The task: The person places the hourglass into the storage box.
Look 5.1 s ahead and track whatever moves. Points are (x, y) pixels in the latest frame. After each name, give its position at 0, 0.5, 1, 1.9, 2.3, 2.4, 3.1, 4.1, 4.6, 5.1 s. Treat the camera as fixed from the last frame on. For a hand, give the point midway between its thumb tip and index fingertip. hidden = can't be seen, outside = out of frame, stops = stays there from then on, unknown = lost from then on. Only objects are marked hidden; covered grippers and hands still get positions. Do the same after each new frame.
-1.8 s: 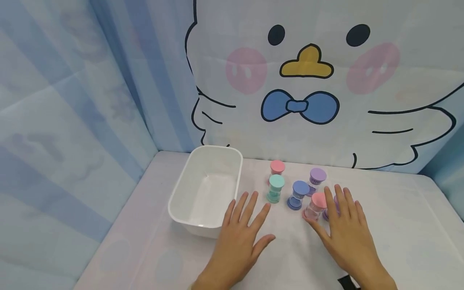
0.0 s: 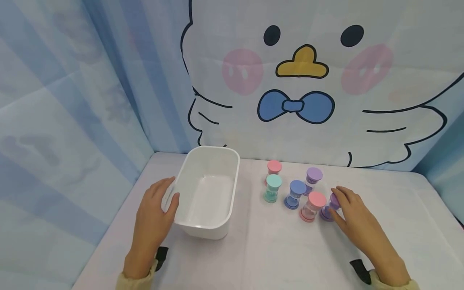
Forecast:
purple hourglass: (333, 207) (332, 207) (333, 207) (335, 202) (342, 193) (342, 192) (326, 175) (286, 162) (264, 158) (249, 157)
right hand: (330, 201) (331, 200) (331, 200) (336, 196) (343, 187) (343, 186) (328, 170) (288, 157) (265, 153) (249, 153)

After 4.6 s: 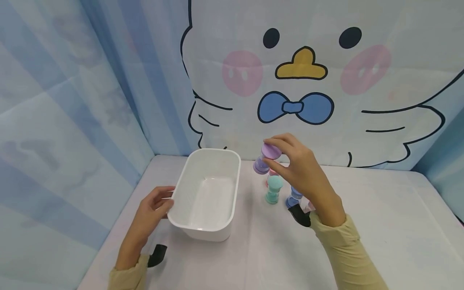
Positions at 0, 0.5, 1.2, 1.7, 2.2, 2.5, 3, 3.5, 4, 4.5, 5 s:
purple hourglass: (265, 160) (251, 159) (234, 162) (223, 161) (215, 161) (213, 164) (206, 165) (204, 166) (204, 170) (205, 174) (205, 176)
right hand: (266, 154) (250, 154) (233, 156) (220, 155) (210, 154) (207, 156) (199, 157) (198, 158) (197, 161) (198, 166) (200, 170)

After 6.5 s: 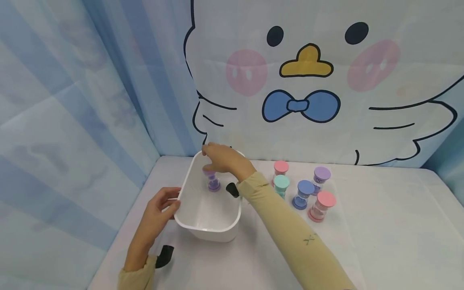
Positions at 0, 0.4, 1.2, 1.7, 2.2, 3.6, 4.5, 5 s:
right hand: (205, 164) (210, 159) (226, 161) (245, 162) (267, 162) (309, 182) (316, 194) (316, 199)

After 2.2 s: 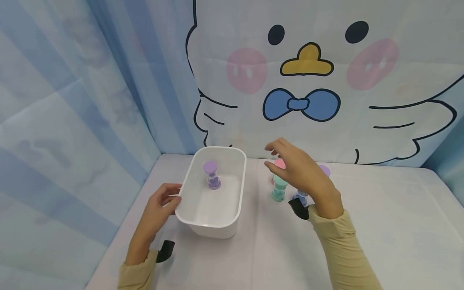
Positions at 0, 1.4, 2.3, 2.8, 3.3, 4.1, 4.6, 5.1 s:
pink hourglass: (320, 204) (320, 204) (320, 204) (320, 205) (321, 205) (322, 194) (318, 190) (310, 184)
right hand: (267, 160) (308, 180) (316, 192) (316, 197) (317, 197) (318, 184) (313, 179) (307, 174)

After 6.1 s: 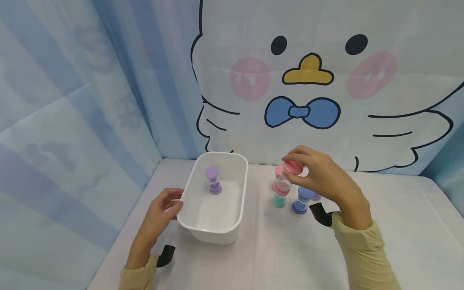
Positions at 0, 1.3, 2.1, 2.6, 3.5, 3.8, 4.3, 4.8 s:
pink hourglass: (287, 178) (260, 170) (242, 168) (237, 167) (231, 171) (229, 172) (226, 175) (226, 176)
right hand: (285, 170) (258, 163) (239, 160) (233, 158) (225, 163) (223, 164) stops

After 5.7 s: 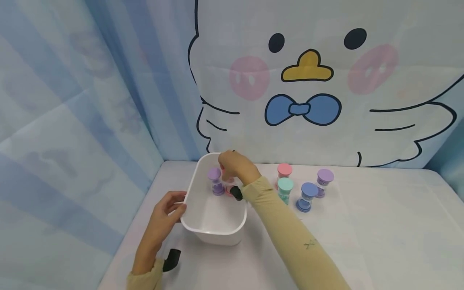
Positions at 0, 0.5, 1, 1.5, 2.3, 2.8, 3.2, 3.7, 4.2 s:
right hand: (229, 173) (228, 174) (225, 169) (227, 166) (246, 170) (268, 174) (284, 177) (299, 185) (303, 190)

